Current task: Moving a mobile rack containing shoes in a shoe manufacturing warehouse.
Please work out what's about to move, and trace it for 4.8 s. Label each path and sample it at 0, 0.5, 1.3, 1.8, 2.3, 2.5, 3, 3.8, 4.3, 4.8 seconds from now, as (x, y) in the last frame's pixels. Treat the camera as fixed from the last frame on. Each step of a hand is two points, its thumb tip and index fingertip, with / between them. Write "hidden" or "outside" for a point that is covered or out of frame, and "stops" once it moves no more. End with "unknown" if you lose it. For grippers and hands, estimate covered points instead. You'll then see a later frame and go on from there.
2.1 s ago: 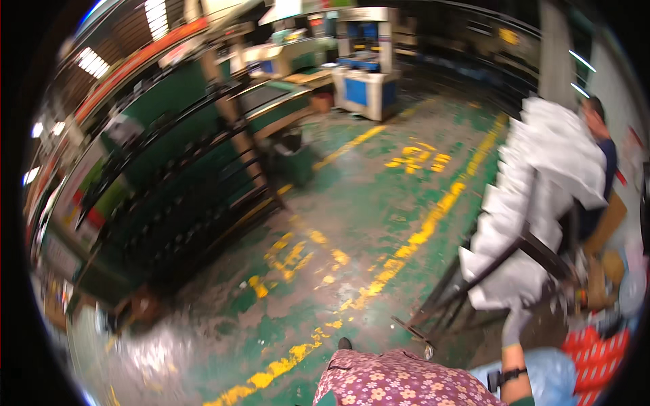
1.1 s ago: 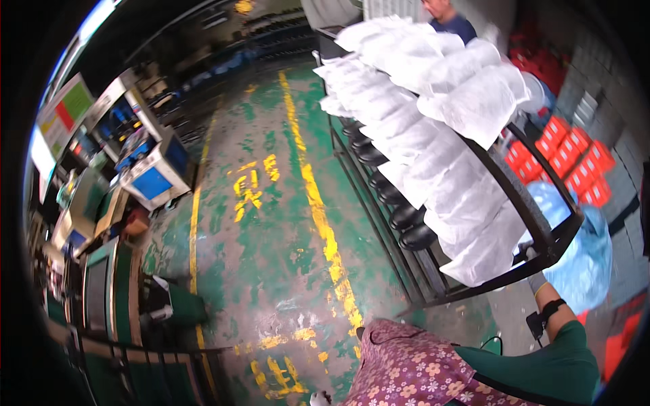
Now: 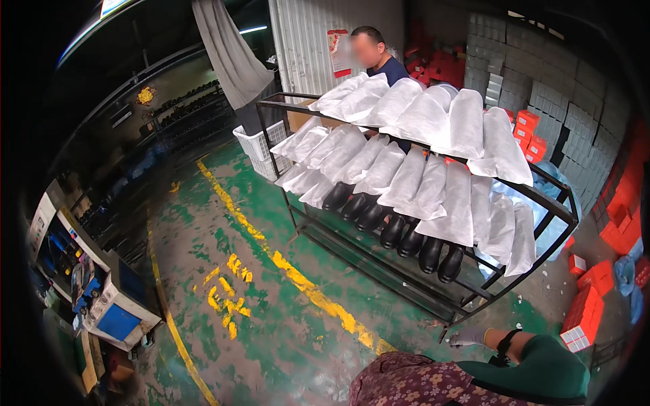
left hand: (315, 399)/(323, 399) (294, 379)/(302, 379) (279, 363)/(286, 363) (239, 325)/(245, 328) (220, 291)/(222, 294) (217, 289)/(220, 292) (207, 269)/(212, 273) (238, 175)/(241, 180) (262, 95)/(267, 97) (262, 90)/(263, 91)
right hand: (451, 347)/(452, 346) (452, 361)/(451, 356) (411, 321)/(422, 326) (330, 293)/(343, 301) (249, 181)/(251, 181) (237, 136)/(237, 131) (264, 105)/(270, 101) (266, 107)/(271, 106) (264, 104)/(269, 105) (269, 104)/(275, 107)

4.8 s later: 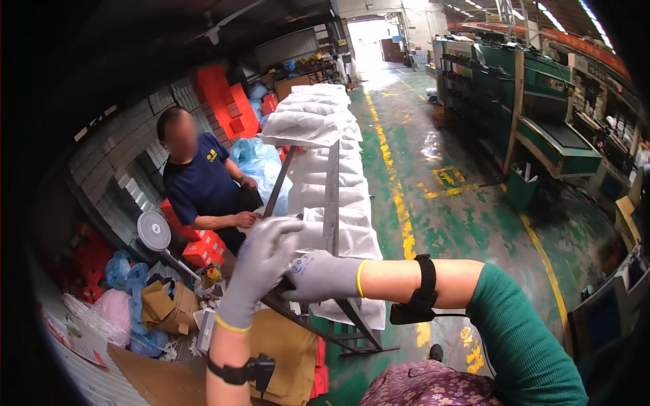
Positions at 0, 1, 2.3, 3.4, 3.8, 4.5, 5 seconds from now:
left hand: (290, 239)/(296, 227) (369, 254)/(357, 246) (437, 290)/(449, 282) (414, 271)/(414, 261) (414, 268)/(414, 264) (408, 261)/(398, 262) (407, 264)/(396, 263)
right hand: (287, 296)/(293, 276) (279, 291)/(284, 274) (331, 284)/(330, 271) (278, 300)/(292, 281) (284, 302)/(296, 284) (283, 295)/(295, 281) (286, 294)/(293, 280)

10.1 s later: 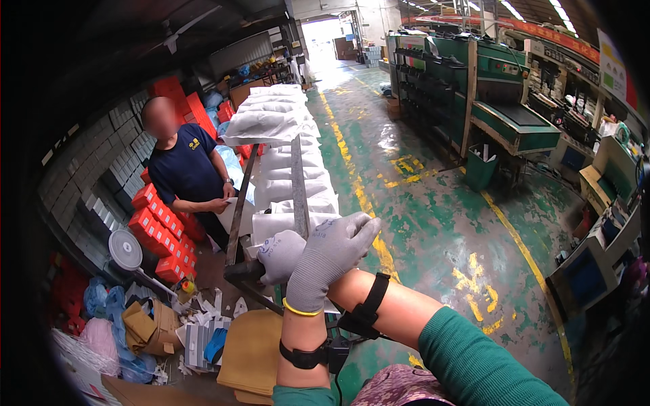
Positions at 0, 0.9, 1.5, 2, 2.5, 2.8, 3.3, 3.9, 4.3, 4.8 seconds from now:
left hand: (375, 225)/(367, 231) (374, 224)/(369, 232) (375, 221)/(370, 229) (382, 227)/(371, 235) (379, 219)/(366, 233) (381, 224)/(366, 237) (377, 225)/(370, 231) (380, 224)/(375, 226) (349, 228)/(352, 227) (307, 190)/(315, 190)
right hand: (268, 279)/(276, 265) (267, 280)/(273, 265) (269, 274)/(275, 261) (270, 279)/(278, 265) (268, 275)/(277, 262) (269, 278)/(277, 266) (270, 276)/(276, 264) (274, 274)/(281, 262) (286, 287)/(284, 288) (267, 276)/(264, 276)

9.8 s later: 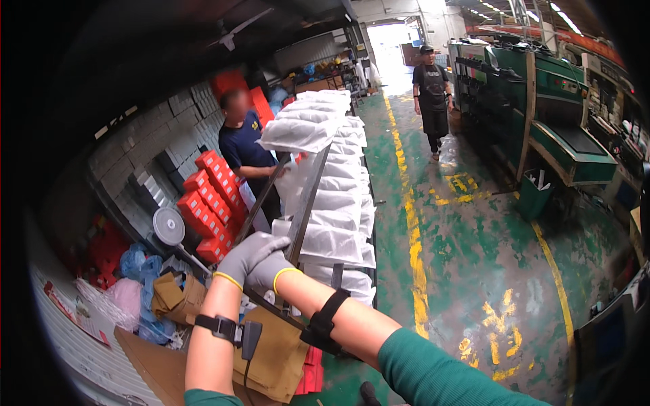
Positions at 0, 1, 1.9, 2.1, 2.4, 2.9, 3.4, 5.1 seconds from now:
left hand: (286, 247)/(286, 245) (287, 244)/(293, 247) (293, 243)/(290, 243) (283, 245)/(291, 243) (284, 244)/(288, 244) (283, 244)/(288, 246) (282, 247)/(291, 245) (299, 241)/(299, 239)
right hand: (252, 289)/(253, 281) (261, 284)/(262, 278) (246, 284)/(252, 283) (246, 285)/(251, 282) (248, 286)/(253, 284) (253, 289)/(256, 286) (265, 298)/(263, 289) (262, 281)/(263, 279)

